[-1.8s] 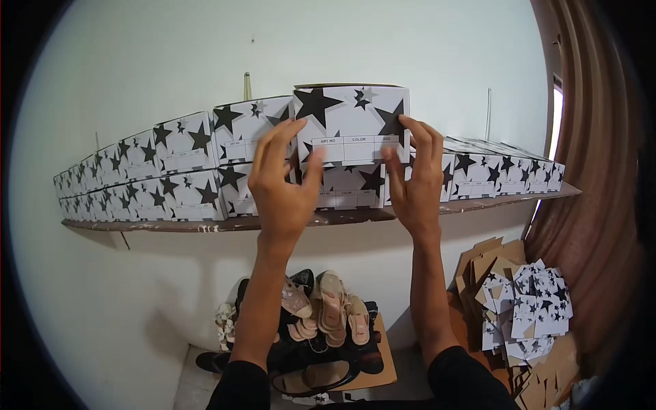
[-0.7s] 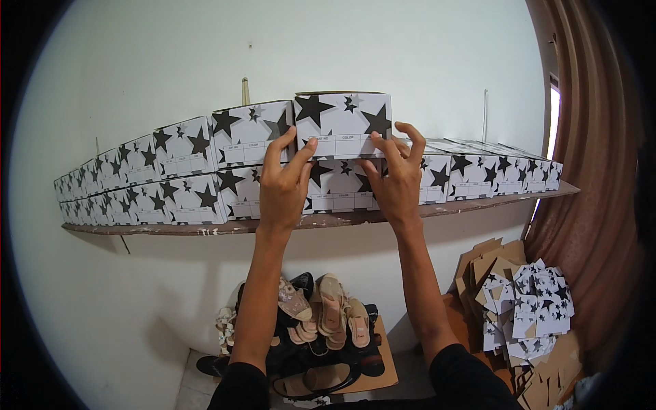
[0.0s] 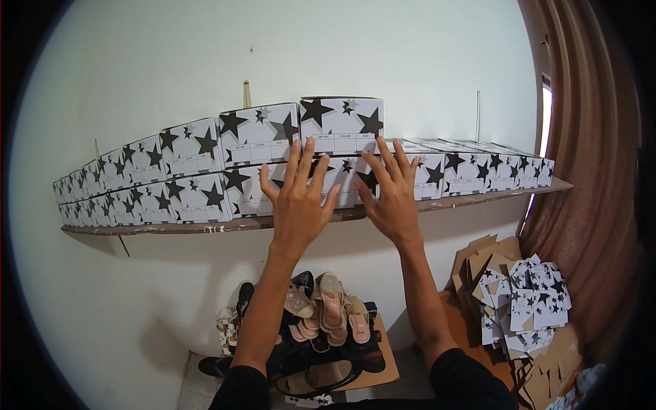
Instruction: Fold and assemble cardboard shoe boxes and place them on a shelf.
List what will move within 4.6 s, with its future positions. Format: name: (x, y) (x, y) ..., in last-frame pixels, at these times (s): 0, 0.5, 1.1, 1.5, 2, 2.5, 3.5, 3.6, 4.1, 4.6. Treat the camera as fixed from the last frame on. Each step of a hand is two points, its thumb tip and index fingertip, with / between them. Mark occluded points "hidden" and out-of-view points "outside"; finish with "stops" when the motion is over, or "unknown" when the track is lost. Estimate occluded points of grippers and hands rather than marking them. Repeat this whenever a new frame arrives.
star-patterned foldable shoe box blank: (537, 298) (537, 298) (537, 298) (537, 298) (537, 298) (546, 300) (547, 299) (553, 293) (570, 294) (586, 339)
left hand: (334, 186)/(324, 160) (374, 296)/(375, 271) (429, 409)/(437, 398) outside/(486, 401) (511, 360)/(516, 348) (522, 317)/(525, 307) (525, 306)/(523, 293) (538, 306)/(536, 290) (567, 317)/(566, 291) (575, 341)/(572, 341)
right hand: (361, 182)/(368, 155) (398, 286)/(406, 260) outside/(483, 397) outside/(518, 404) (532, 363)/(539, 354) (542, 327)/(547, 320) (558, 312)/(559, 313) (563, 304)/(564, 304) (580, 294)/(581, 291) unknown

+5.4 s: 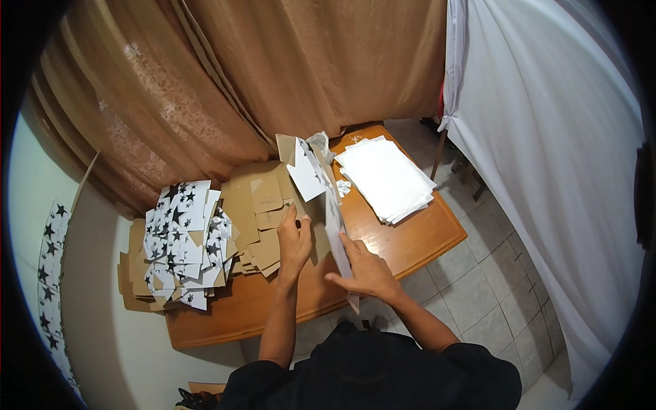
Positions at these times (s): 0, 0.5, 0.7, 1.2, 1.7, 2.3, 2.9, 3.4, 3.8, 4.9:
star-patterned foldable shoe box blank: (320, 215) (347, 233) (347, 234) (343, 234) (344, 237) (346, 242) (351, 239) (354, 234) (355, 235) (354, 230)
left hand: (302, 218)/(296, 205) (310, 248)/(313, 232) (321, 254)/(323, 240) (323, 253)/(312, 232) (346, 259)/(321, 240) (347, 265)/(322, 245) (358, 258)/(338, 239) (363, 260)/(343, 237) (366, 255)/(339, 236) (371, 253)/(349, 235)
right hand: (331, 280)/(347, 235) (390, 223)/(394, 218) (383, 219)/(386, 211) (365, 223)/(365, 208) (359, 232)/(355, 209) (343, 247)/(344, 225) (357, 247)/(359, 225) (359, 240)/(351, 191) (356, 242)/(354, 198) (362, 227)/(363, 211)

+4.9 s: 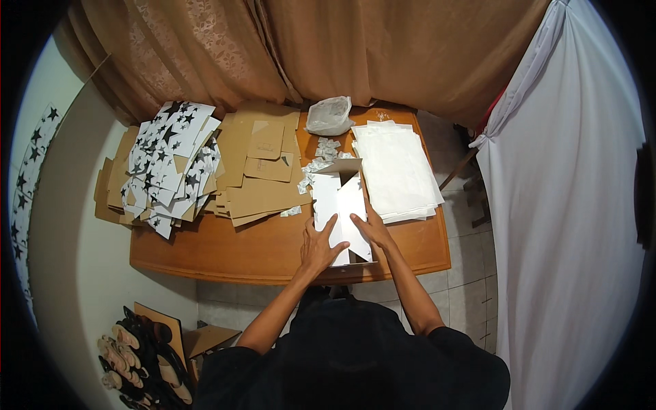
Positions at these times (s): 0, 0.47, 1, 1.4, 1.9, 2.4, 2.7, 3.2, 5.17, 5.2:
star-patterned foldable shoe box blank: (341, 215) (333, 221) (331, 220) (331, 221) (333, 222) (331, 221) (333, 220) (330, 228) stops
left hand: (349, 246)/(334, 218) (330, 246)/(328, 223) (328, 244)/(332, 228) (328, 242)/(330, 230) (331, 242)/(333, 231) (329, 241)/(330, 224) (332, 239)/(328, 220) (323, 236)/(328, 219) stops
right hand: (351, 215)/(360, 197) (341, 224)/(357, 205) (331, 266)/(338, 256) (341, 245)/(350, 239) (343, 244)/(353, 240) (338, 244)/(357, 212) (333, 241)/(362, 208) (337, 249)/(358, 215) (344, 213)/(350, 189) (343, 213)/(351, 190)

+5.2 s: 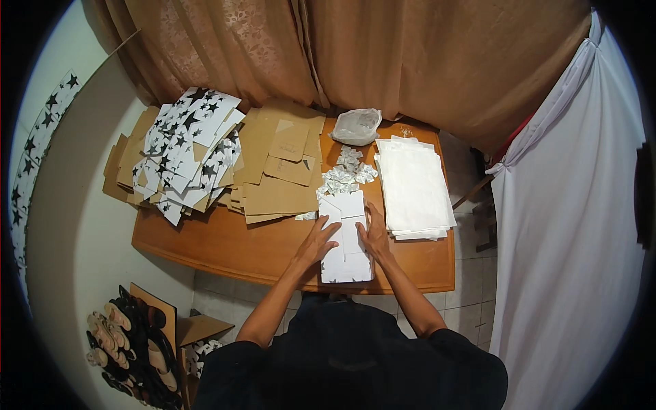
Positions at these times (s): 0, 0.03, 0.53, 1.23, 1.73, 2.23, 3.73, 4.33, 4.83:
star-patterned foldable shoe box blank: (344, 237) (345, 237) (347, 237) (350, 236) (347, 226) (348, 222) (341, 228) (340, 228) (330, 233)
left hand: (337, 247)/(340, 227) (337, 247)/(339, 226) (339, 244)/(338, 228) (336, 238)/(338, 194) (341, 221)/(323, 181) (333, 207)/(314, 178) (307, 255)/(299, 240) (307, 254)/(303, 240) (297, 261)/(293, 248)
right hand: (359, 225)/(368, 203) (359, 226)/(369, 204) (355, 244)/(377, 219) (370, 258)/(361, 269) (368, 251)/(366, 255) (374, 244)/(367, 249) (373, 260)/(387, 237) (376, 256)/(386, 237) (370, 260)/(376, 241)

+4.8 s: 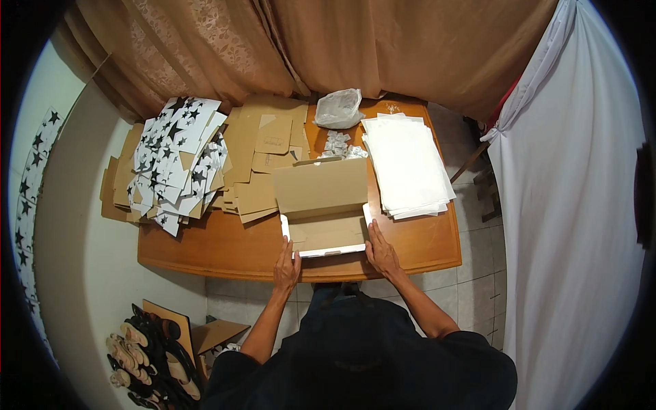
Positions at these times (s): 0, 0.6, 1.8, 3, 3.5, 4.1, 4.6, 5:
white tissue paper sheet: (407, 164) (407, 164) (407, 164) (401, 168) (401, 153) (381, 197) (303, 213) (315, 227)
left hand: (296, 254)/(290, 242) (288, 256)/(282, 244) (387, 213)/(377, 201) (373, 184)/(371, 184) (376, 176)/(372, 176) (319, 174)/(294, 143) (260, 204)/(262, 204) (270, 220)/(273, 219)
right hand: (369, 244)/(373, 224) (359, 245)/(366, 224) (429, 212)/(437, 199) (419, 186)/(427, 172) (429, 166)/(427, 164) (410, 188)/(402, 185) (358, 206)/(362, 182) (369, 202)/(371, 191)

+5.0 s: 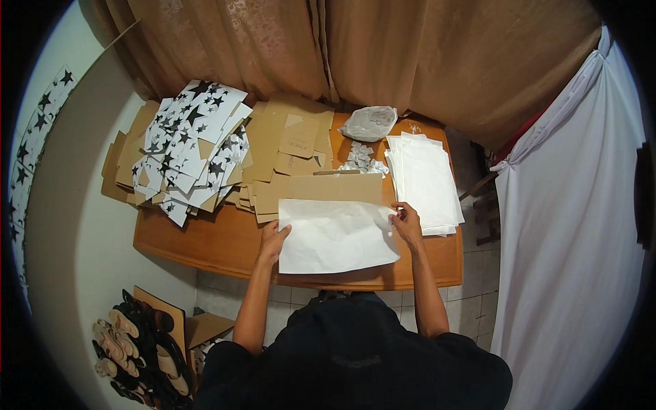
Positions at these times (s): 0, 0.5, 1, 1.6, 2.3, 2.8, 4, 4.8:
star-patterned foldable shoe box blank: (335, 217) (335, 217) (335, 217) (335, 217) (335, 217) (335, 217) (336, 227) (319, 226)
white tissue paper sheet: (336, 237) (344, 238) (339, 237) (340, 237) (339, 241) (338, 245) (336, 244) (320, 241)
left hand: (290, 224)/(293, 223) (293, 238)/(290, 239) (289, 237)/(284, 234) (327, 255)/(327, 235) (326, 255)/(325, 231) (325, 262)/(328, 234) (328, 241)/(327, 231) (283, 246)/(279, 238)
right hand: (388, 218)/(391, 207) (392, 208)/(396, 199) (386, 211)/(395, 197) (359, 249)/(356, 234) (353, 240)/(349, 225) (349, 242)/(347, 231) (353, 241)/(349, 233) (362, 234)/(366, 222)

